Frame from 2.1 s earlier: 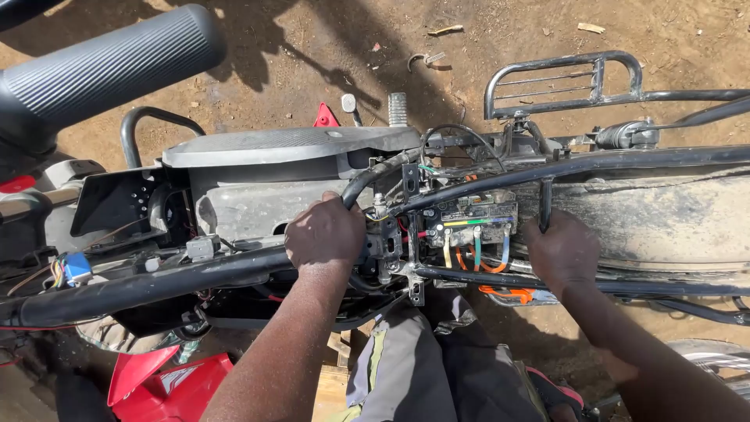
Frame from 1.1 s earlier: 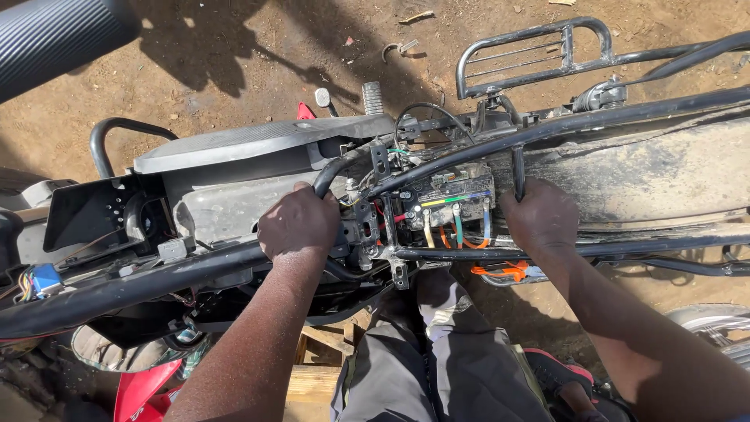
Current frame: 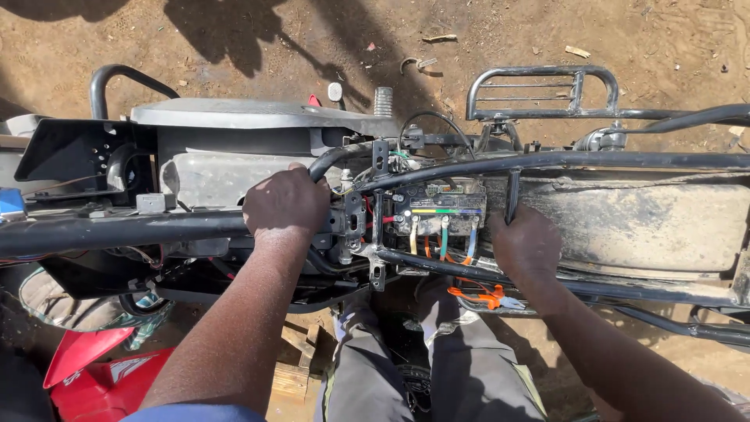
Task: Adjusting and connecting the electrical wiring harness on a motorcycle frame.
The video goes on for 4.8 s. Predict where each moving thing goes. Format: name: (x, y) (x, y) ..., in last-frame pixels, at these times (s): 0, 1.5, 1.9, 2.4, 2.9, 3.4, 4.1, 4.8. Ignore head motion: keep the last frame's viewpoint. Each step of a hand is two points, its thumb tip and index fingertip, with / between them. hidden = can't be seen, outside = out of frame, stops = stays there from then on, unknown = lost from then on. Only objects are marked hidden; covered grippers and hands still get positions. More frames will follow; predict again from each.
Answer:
right hand: (501, 217)/(503, 234) (507, 214)/(506, 230) (525, 190)/(545, 216) (572, 122)/(593, 133) (586, 121)/(590, 135) (584, 123)/(592, 137) (582, 127)/(601, 149) (428, 138)/(423, 128)

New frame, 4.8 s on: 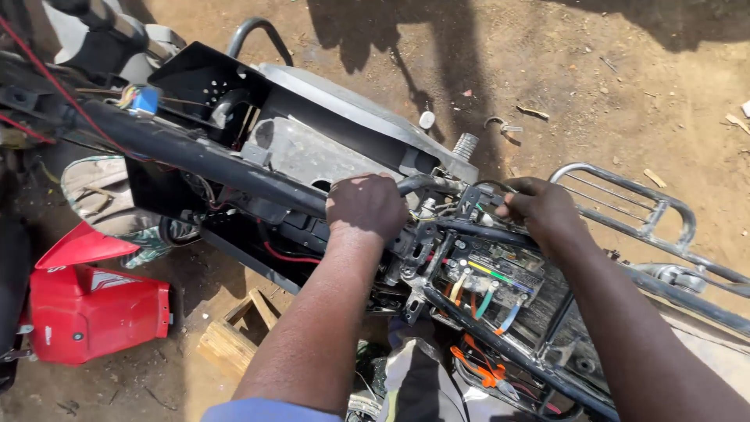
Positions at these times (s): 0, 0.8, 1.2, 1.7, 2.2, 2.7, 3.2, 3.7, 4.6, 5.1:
black wiring harness with connectors: (502, 205) (487, 204) (478, 202) (491, 191) (493, 198) (488, 194) (481, 199) (481, 198) (489, 193) (501, 199)
left hand: (397, 200)/(377, 202) (389, 198)/(377, 203) (398, 196)/(368, 199) (411, 193)/(377, 198) stops
right hand: (510, 199)/(507, 188) (495, 195)/(489, 206) (484, 203)/(482, 201) (506, 182)/(492, 180) (506, 189)/(488, 183) (496, 182)/(487, 180) (459, 221)/(458, 216) (482, 196)/(481, 197) (493, 200)/(484, 190) (493, 249)/(494, 209)

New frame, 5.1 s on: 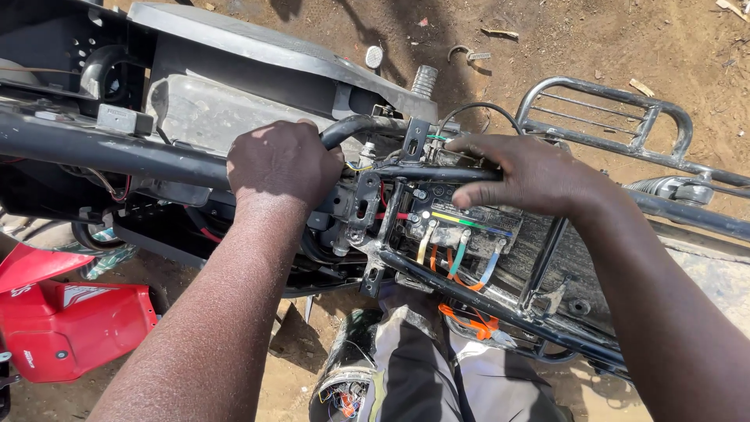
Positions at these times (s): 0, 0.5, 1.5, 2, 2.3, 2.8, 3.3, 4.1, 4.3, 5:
left hand: (338, 143)/(300, 153) (328, 147)/(297, 151) (320, 147)/(301, 158) (320, 150)/(303, 157) (374, 173)/(374, 182) (446, 222)/(464, 191) (457, 199)/(473, 181) (464, 202)/(462, 202) (473, 197)/(467, 198) (473, 194)/(469, 193)
right hand: (449, 197)/(451, 148) (482, 187)/(464, 146) (493, 162)/(490, 143) (540, 150)/(560, 174) (548, 153)/(562, 174) (554, 141)/(576, 170) (508, 223)/(498, 208) (478, 200)/(476, 186) (480, 193)/(473, 182) (480, 195)/(477, 189)

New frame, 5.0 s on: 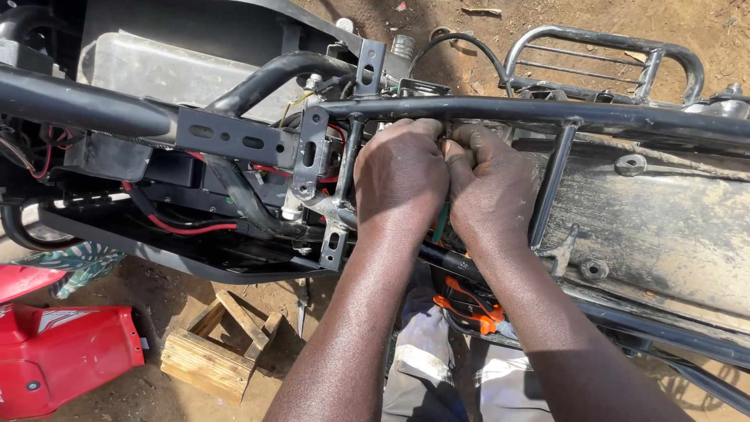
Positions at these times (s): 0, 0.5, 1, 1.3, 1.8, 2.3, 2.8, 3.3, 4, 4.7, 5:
left hand: (442, 143)/(439, 144) (417, 161)/(426, 154) (423, 164)/(409, 165) (423, 166)/(410, 164) (416, 162)/(413, 157) (418, 166)/(412, 157) (424, 176)/(413, 171) (424, 168)/(415, 155) (425, 169)/(417, 159) (425, 166)/(427, 155) (433, 166)/(436, 157)
right hand: (452, 144)/(447, 137) (441, 157)/(441, 146) (442, 149)/(442, 149) (447, 143)/(447, 142) (437, 147)/(443, 160) (451, 129)/(444, 126) (472, 175)/(478, 146) (464, 158)/(464, 145) (470, 157)/(476, 143) (466, 164)/(467, 141) (468, 156)/(469, 139)

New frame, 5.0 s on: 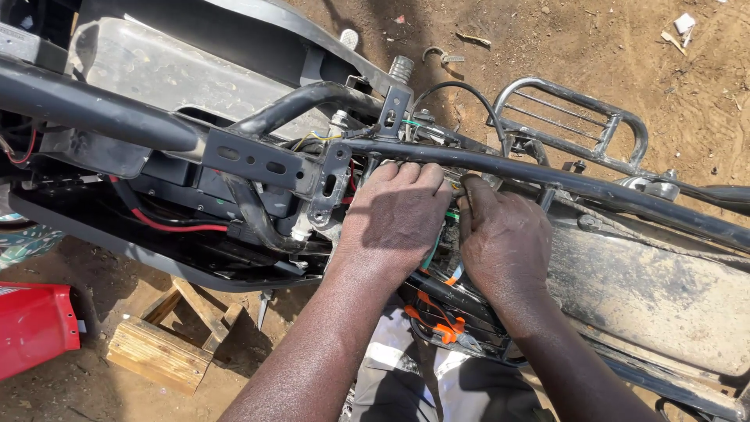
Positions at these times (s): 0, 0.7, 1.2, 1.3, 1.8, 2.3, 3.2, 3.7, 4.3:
black wiring harness with connectors: (443, 120) (440, 126) (440, 130) (451, 137) stops
left hand: (436, 205)/(438, 196) (448, 195)/(444, 192) (458, 183)/(461, 195) (450, 200)/(435, 215) (439, 236)/(451, 212) (429, 232)/(446, 202) (428, 231)/(425, 211) stops
right hand: (467, 200)/(468, 184) (468, 202)/(472, 212) (469, 186)/(461, 179) (495, 198)/(513, 155) (515, 195)/(494, 194) (486, 208)/(484, 204) (488, 214)/(491, 198) (481, 208)/(488, 194) (470, 197)/(478, 185)

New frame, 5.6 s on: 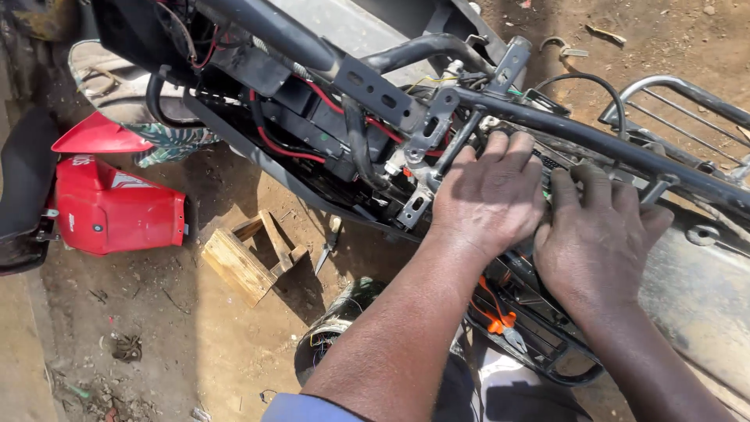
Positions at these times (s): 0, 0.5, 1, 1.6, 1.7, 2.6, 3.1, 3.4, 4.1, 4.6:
grey battery compartment door: (287, 178) (287, 178) (285, 162) (268, 197) (261, 196) stops
battery plug with red and black cable: (340, 169) (340, 169) (340, 169) (340, 169) (340, 169) (354, 171) (357, 169) (354, 174) (353, 174) (327, 189)
left hand: (533, 183)/(524, 180) (537, 205)/(548, 181) (345, 238)/(363, 240) (290, 240)/(294, 247) (332, 219)/(317, 195) (366, 187)/(349, 168) (369, 186)/(352, 168) (368, 181)/(349, 159) (362, 194)/(354, 166) (337, 210)/(329, 186)
right hand: (544, 199)/(557, 175) (417, 93)/(419, 71) (376, 79)/(392, 60) (376, 78)/(400, 63) (376, 80)/(396, 65) (357, 85)/(393, 69) (357, 85)/(393, 68) (363, 82)/(388, 67) (355, 84)/(394, 57) (368, 84)/(393, 58)

